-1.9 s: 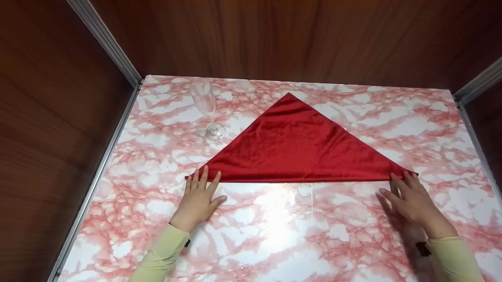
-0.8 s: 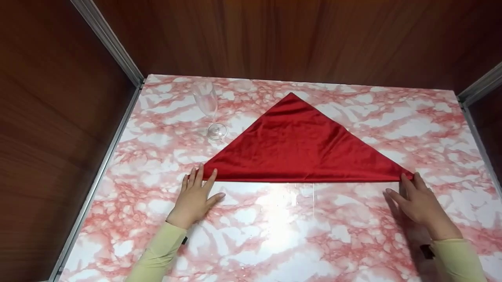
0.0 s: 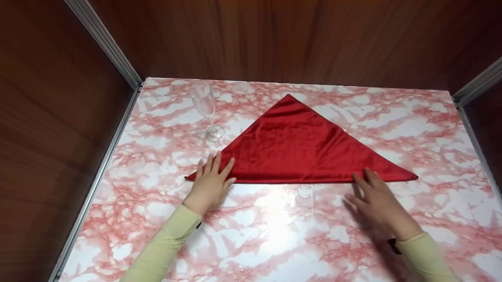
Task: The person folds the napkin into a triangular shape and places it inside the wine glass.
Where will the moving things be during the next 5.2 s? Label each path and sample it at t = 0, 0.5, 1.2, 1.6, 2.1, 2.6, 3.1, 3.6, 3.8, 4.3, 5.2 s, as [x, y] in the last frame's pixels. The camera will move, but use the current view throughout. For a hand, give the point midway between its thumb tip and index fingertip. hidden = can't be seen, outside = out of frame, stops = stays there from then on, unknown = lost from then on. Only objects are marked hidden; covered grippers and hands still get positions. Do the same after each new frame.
right hand: [353, 181] [306, 176] [271, 175] [265, 175] [268, 174] [274, 173] [282, 170] [292, 173] [294, 174] [270, 182] [239, 185]

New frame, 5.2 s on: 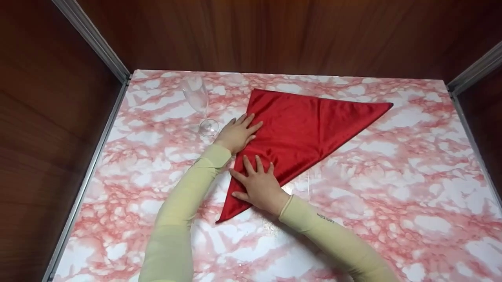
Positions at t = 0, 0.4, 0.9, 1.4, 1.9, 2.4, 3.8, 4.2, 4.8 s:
red satin napkin: [285, 136] [284, 135] [285, 135] [286, 137] [287, 140] [287, 144] [289, 148] [289, 151] [288, 156]
right hand: [234, 180] [236, 180] [240, 181] [250, 191] [257, 198] [264, 206] unknown

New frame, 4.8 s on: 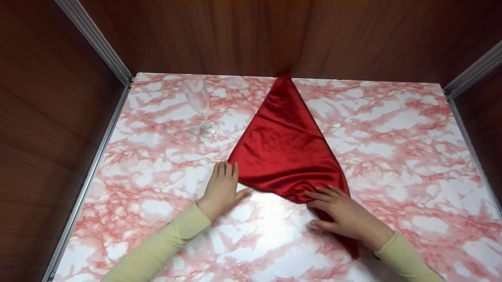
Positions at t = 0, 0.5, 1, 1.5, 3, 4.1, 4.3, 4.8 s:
red satin napkin: [287, 157] [286, 156] [286, 154] [288, 154] [302, 141] stops
left hand: [248, 174] [255, 193] [255, 187] [258, 163] [282, 169] [285, 170] [286, 163] [266, 145]
right hand: [312, 212] [334, 195] [329, 197] [306, 202] [337, 174] [291, 197] [293, 192] [300, 197]

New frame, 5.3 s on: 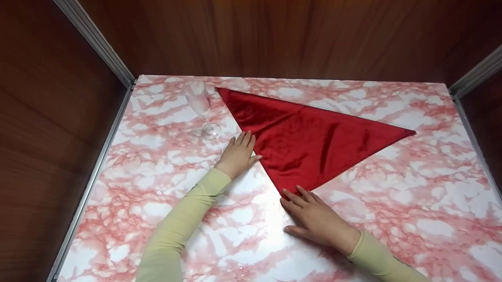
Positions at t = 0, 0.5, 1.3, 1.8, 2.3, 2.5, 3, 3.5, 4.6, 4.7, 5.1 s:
red satin napkin: [304, 143] [304, 146] [309, 152] [311, 154] [310, 152] [309, 151] [306, 148] stops
left hand: [262, 144] [262, 150] [268, 166] [271, 170] unknown

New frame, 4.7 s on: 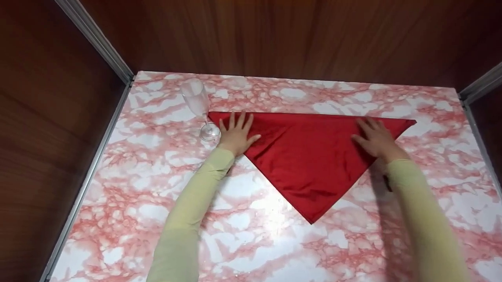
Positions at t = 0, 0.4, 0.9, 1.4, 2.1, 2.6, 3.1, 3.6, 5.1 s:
left hand: [262, 123] [248, 122] [248, 118] unknown
right hand: [357, 125] [388, 127] [389, 128] [388, 129] [386, 129] [383, 132] [345, 167] [318, 200] [307, 204]

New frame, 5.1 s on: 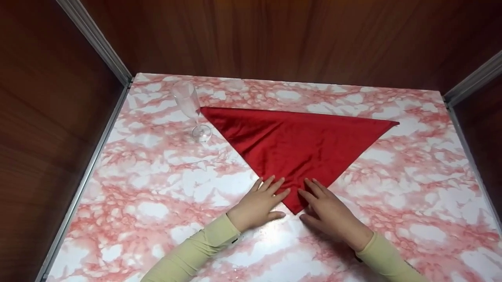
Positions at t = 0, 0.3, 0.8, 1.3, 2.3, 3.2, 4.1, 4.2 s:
left hand: [292, 200] [292, 200] [293, 200] [294, 208] [294, 195] [295, 188] stops
right hand: [303, 200] [298, 207] [296, 207] [298, 203] [303, 195] [307, 193] [305, 188] [306, 187]

